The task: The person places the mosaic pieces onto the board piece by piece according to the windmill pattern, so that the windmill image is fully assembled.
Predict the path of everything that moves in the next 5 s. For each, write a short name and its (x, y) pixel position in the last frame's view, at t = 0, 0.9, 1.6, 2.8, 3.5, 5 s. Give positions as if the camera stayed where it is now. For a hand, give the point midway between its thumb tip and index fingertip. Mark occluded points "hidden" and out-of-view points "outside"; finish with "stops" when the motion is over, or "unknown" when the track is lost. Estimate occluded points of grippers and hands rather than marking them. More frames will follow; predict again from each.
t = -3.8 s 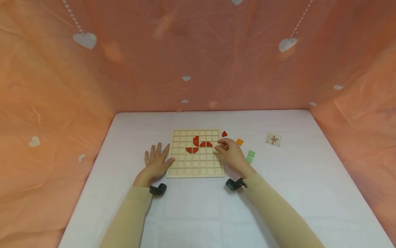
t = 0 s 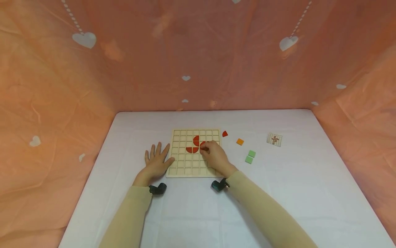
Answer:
red quarter-circle tile: (225, 134) (225, 134) (225, 133) (224, 136) (212, 144) (202, 156)
right hand: (198, 151) (218, 135) (223, 133) (222, 135) (210, 146) (199, 157)

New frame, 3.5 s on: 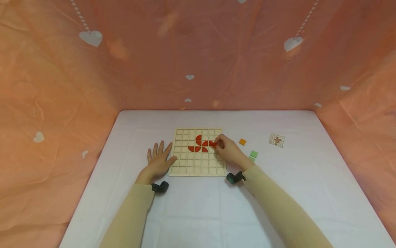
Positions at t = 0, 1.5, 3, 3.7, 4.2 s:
red quarter-circle tile: (215, 144) (205, 155) stops
right hand: (212, 145) (202, 156) (252, 148) (254, 154) (254, 154)

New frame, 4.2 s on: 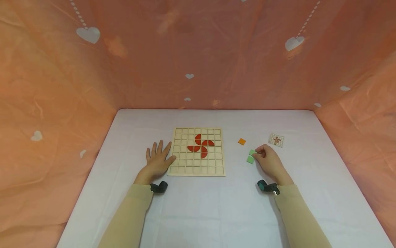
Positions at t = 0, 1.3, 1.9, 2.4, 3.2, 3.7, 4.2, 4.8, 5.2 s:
green square tile: (252, 152) (203, 153) (198, 156) stops
right hand: (253, 153) (201, 153) (196, 155) (194, 156) (206, 146) (234, 138) (240, 142) stops

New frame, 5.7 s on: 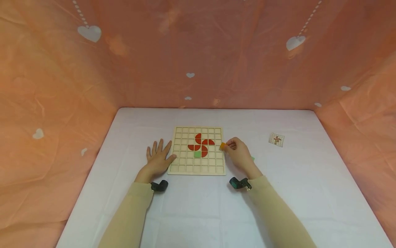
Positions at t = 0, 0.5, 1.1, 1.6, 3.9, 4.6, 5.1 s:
orange square tile: (223, 146) (204, 156) (198, 161) stops
green square tile: (253, 159) (253, 159) (253, 159) (253, 159) (250, 158) (244, 157) (218, 159)
right hand: (223, 146) (204, 157) (197, 162) (196, 162) (249, 159) (243, 157) (217, 158)

